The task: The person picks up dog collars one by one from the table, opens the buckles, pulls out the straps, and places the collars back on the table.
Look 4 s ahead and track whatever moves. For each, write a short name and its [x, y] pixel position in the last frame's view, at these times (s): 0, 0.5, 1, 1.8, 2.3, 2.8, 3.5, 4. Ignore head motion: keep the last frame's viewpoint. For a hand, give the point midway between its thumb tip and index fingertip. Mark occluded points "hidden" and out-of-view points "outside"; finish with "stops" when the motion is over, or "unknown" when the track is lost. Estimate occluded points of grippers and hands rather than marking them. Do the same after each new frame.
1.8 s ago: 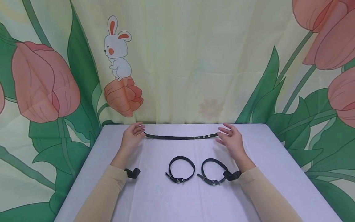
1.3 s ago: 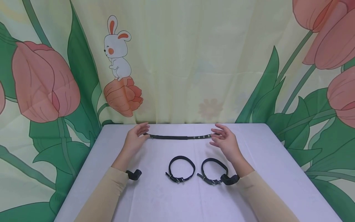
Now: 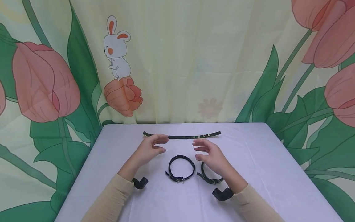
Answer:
left hand: [168, 144] [172, 154] [173, 161] [174, 169] [173, 172] [172, 174] [172, 172] [173, 167]
right hand: [196, 149] [192, 157] [190, 163] [188, 172] [186, 175] [185, 178] [185, 175] [184, 172]

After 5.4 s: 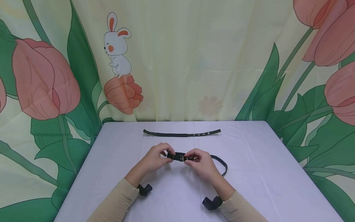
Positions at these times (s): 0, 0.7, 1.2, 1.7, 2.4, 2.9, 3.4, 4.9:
black dog collar with metal buckle: [180, 155] [179, 163] [179, 165] stops
left hand: [175, 159] [176, 155] [176, 153] stops
right hand: [186, 160] [187, 156] [187, 154] [185, 154] [182, 152] [183, 152] stops

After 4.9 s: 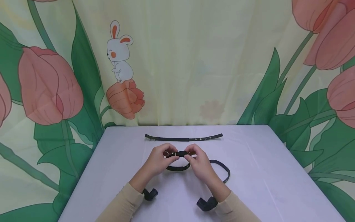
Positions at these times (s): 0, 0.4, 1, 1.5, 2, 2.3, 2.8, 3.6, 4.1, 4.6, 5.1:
right hand: [186, 154] [183, 153] [185, 150] [184, 151] [185, 151] [187, 150] [189, 149] [189, 149] [189, 147] [188, 148] [191, 147]

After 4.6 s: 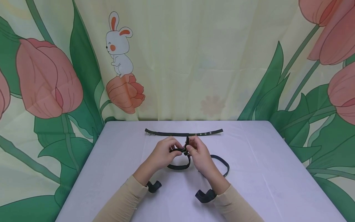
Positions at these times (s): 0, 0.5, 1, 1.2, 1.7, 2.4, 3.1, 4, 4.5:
left hand: [184, 152] [184, 151] [183, 153] [183, 153] [184, 152] [183, 150] [180, 147] stops

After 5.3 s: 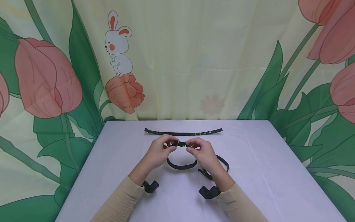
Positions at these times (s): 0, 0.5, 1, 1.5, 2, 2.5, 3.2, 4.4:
black dog collar with metal buckle: [181, 167] [183, 164] [184, 164] [184, 163] [183, 163] [182, 161] [183, 155] [185, 145]
left hand: [179, 145] [179, 145] [176, 145] [173, 142] [170, 140] [165, 138] [162, 137] [155, 135]
right hand: [187, 146] [190, 145] [193, 145] [197, 143] [202, 142] [207, 139] [215, 136] [224, 133]

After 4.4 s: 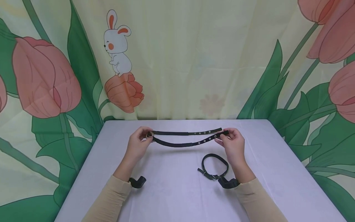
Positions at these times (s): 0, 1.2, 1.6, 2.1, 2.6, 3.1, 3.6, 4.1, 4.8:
left hand: [154, 134] [148, 133] [148, 134] [148, 134] [149, 134] [148, 135] [147, 135] [146, 136] [142, 133]

